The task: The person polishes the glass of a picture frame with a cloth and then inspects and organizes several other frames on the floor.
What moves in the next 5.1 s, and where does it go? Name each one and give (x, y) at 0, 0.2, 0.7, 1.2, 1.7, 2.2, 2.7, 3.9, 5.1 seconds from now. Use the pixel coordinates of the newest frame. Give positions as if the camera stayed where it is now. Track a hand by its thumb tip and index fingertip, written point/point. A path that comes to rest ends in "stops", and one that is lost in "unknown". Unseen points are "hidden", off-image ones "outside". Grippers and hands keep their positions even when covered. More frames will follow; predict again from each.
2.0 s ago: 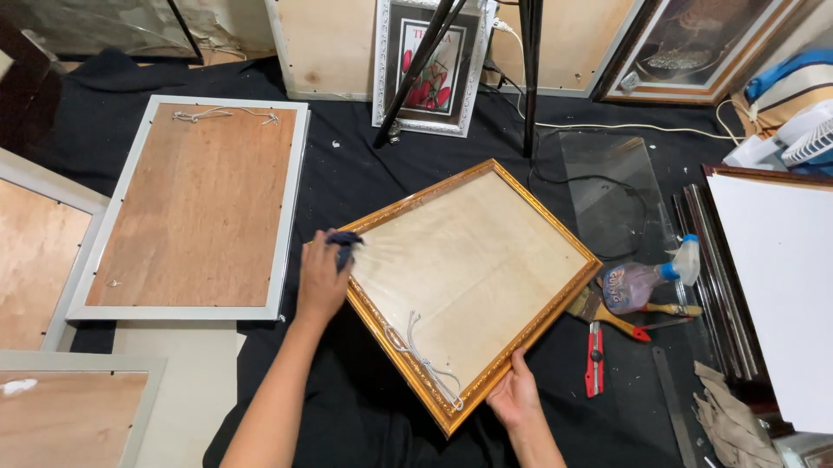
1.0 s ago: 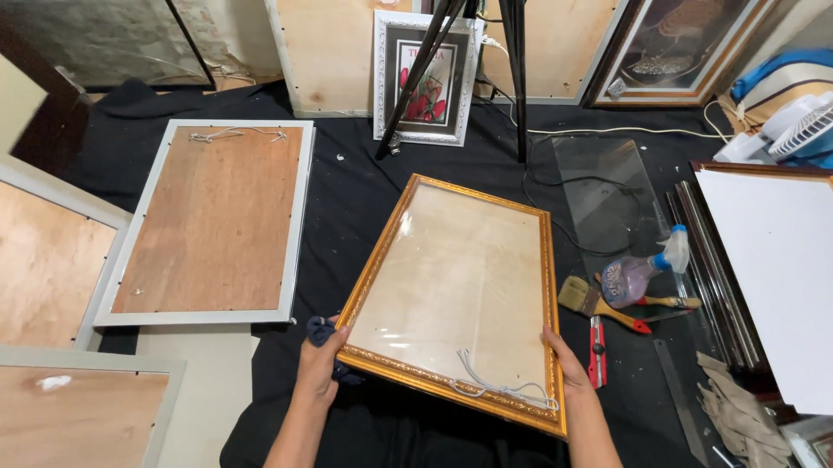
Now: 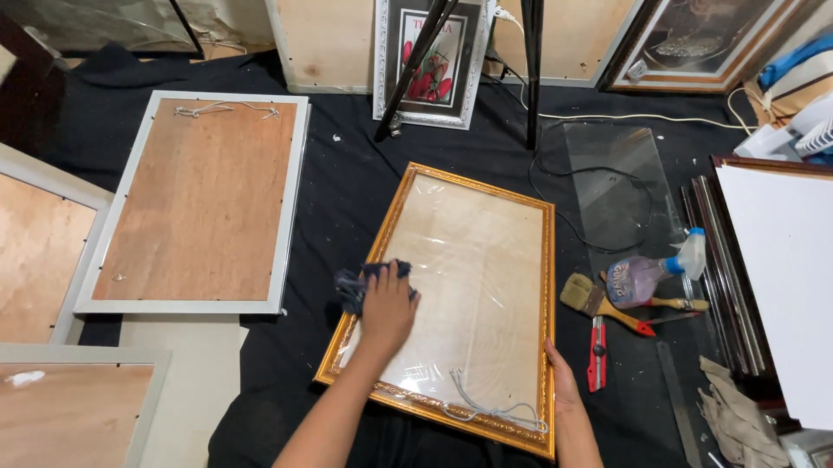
gold picture frame with pale plywood backing: (456, 294) (452, 295) (455, 299) (442, 296) (443, 297) (463, 302) (465, 294) (466, 273) (456, 272)
dark blue cloth: (367, 283) (427, 354) (348, 309) (473, 336) (424, 294) (356, 303) (510, 300) (443, 208) (528, 242)
left hand: (418, 294)/(405, 274) (497, 369)/(477, 339) (390, 320)/(374, 286) (521, 364)/(517, 330) (474, 298)/(464, 270) (399, 304)/(392, 277) (539, 330)/(544, 297) (476, 209)/(463, 190) (550, 264)/(551, 242)
right hand: (546, 339)/(524, 338) (539, 340)/(512, 338) (539, 343)/(515, 343) (525, 347)/(502, 340) (525, 347)/(502, 347) (529, 351)/(519, 337) (531, 349)/(525, 335) (520, 353)/(518, 342) (529, 348)/(514, 337)

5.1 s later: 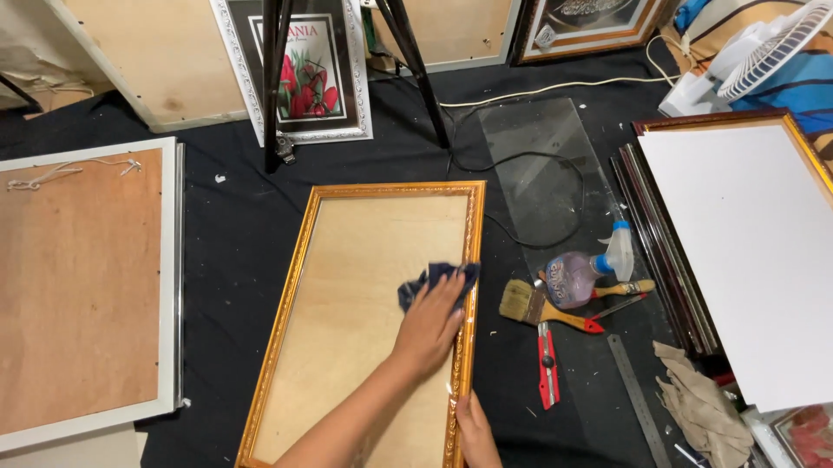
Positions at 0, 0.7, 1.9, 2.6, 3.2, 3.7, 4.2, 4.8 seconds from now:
dark blue cloth: (436, 283) (438, 240) (383, 252) (366, 223) (307, 400) (325, 215) (264, 395) (428, 234)
left hand: (462, 308)/(463, 276) (463, 247)/(460, 220) (409, 264)/(399, 241) (393, 219)/(377, 200) (342, 405)/(325, 384) (351, 217)/(334, 200) (296, 379)/(264, 369) (464, 239)/(457, 213)
right hand: (465, 395)/(452, 377) (464, 391)/(449, 375) (458, 389)/(444, 375) (460, 387)/(445, 375) (458, 388)/(447, 375) (452, 384)/(439, 376) stops

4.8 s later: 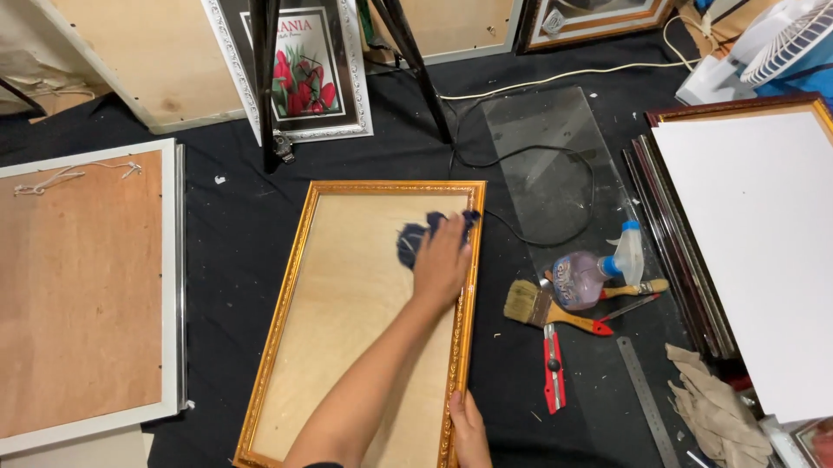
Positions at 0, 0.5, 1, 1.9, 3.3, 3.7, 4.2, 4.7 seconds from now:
gold picture frame with pale plywood backing: (374, 320) (363, 355) (358, 391) (379, 452) outside outside (157, 447) outside
dark blue cloth: (429, 238) (378, 434) (290, 364) (276, 366) stops
left hand: (468, 243)/(460, 214) outside/(414, 438) (300, 382)/(289, 360) (309, 377)/(313, 375) (296, 379)/(305, 312) (189, 393)/(154, 369) (134, 392)/(129, 413) (114, 421)/(122, 439)
right hand: (457, 392)/(446, 379) (460, 389)/(444, 378) (447, 401)/(455, 397) (561, 428)/(551, 418) (314, 414)/(338, 336) (381, 383)/(384, 371) (359, 379)/(372, 382) (341, 373)/(348, 385)

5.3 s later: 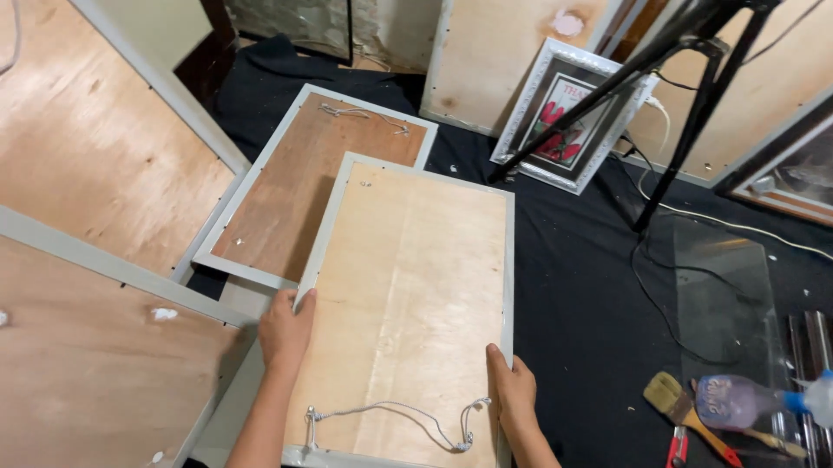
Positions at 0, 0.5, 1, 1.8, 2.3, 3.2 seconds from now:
gold picture frame with pale plywood backing: (410, 306) (340, 196) (326, 171) (317, 169) (322, 172) (327, 200)
dark blue cloth: (441, 327) (441, 327) (441, 327) (441, 327) (441, 327) (530, 376)
left hand: (311, 292)/(299, 297) (276, 197)/(255, 189) (273, 174)/(260, 166) (270, 182)/(239, 166) (371, 308)/(352, 287) (452, 368)/(446, 350)
right hand: (493, 347)/(488, 361) (415, 245)/(429, 256) (394, 220)/(407, 228) (370, 220)/(393, 224) (380, 237)/(389, 235) (551, 383)/(557, 374)

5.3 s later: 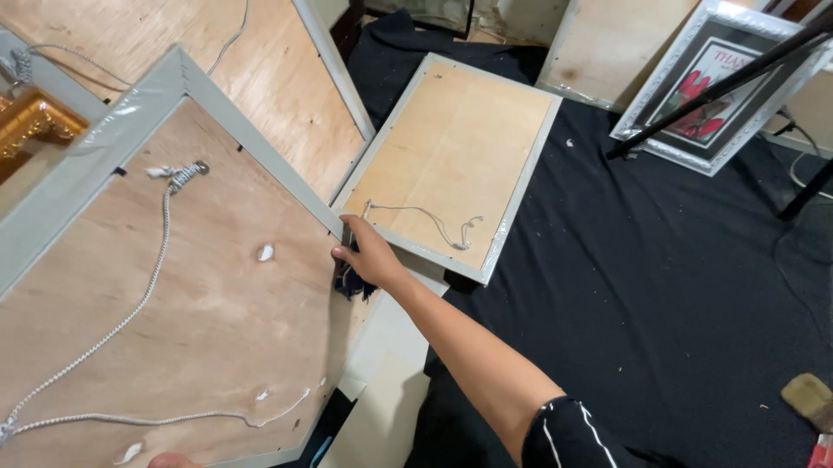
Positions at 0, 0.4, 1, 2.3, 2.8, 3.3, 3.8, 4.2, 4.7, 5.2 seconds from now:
dark blue cloth: (351, 276) (468, 305) (689, 406) (630, 402) (630, 398) (655, 408) (630, 426) (745, 437) outside outside
grey-edged picture frame with white-spotted plywood backing: (163, 306) (271, 254) (692, 245) (610, 314) (604, 315) (619, 306) (605, 311) (609, 305) (603, 308) (611, 307)
wide paintbrush with red-tipped handle: (815, 404) (815, 404) (815, 404) (815, 404) (815, 404) (815, 404) (815, 404) (815, 404) (815, 404) outside
right hand: (332, 247)/(341, 216) (451, 271)/(461, 245) (711, 372)/(711, 352) (643, 374)/(636, 404) (644, 369)/(641, 395) (664, 376)/(640, 383) (643, 388)/(621, 400) (769, 428)/(789, 439) outside outside

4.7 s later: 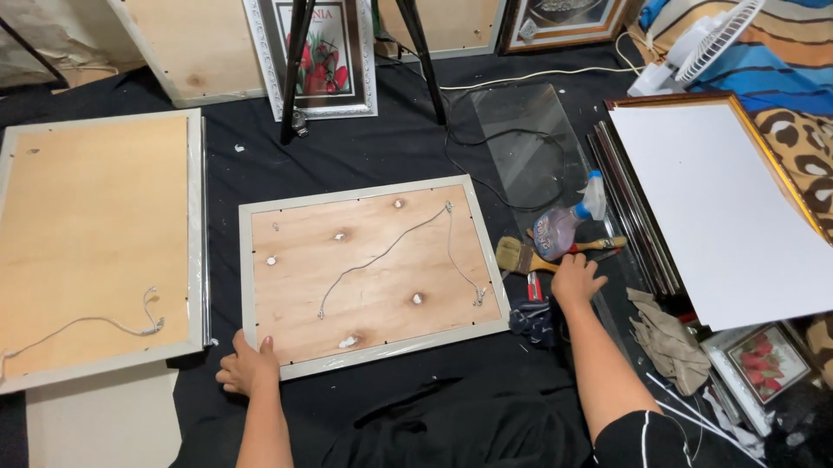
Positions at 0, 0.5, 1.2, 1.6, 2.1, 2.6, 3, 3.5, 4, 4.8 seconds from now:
wide paintbrush with red-tipped handle: (534, 260) (529, 262) (432, 316) (251, 352) (448, 320) (350, 331) (276, 304) (493, 242) (266, 257) (477, 208)
left hand: (265, 338)/(240, 333) (312, 363)/(235, 342) (225, 337)/(233, 357) (194, 346)/(231, 353) (216, 340)/(235, 351) (226, 328)/(226, 329) (229, 328)/(222, 338) (266, 330)/(233, 323) (267, 331)/(235, 323) (286, 322)/(236, 303)
right hand: (562, 274)/(566, 262) (543, 283)/(553, 277) (428, 312)/(435, 306) (245, 348)/(257, 351) (453, 303)/(457, 302) (346, 305)/(352, 305) (279, 291)/(286, 293) (488, 232)/(495, 235) (269, 245)/(274, 251) (477, 198)/(485, 205)

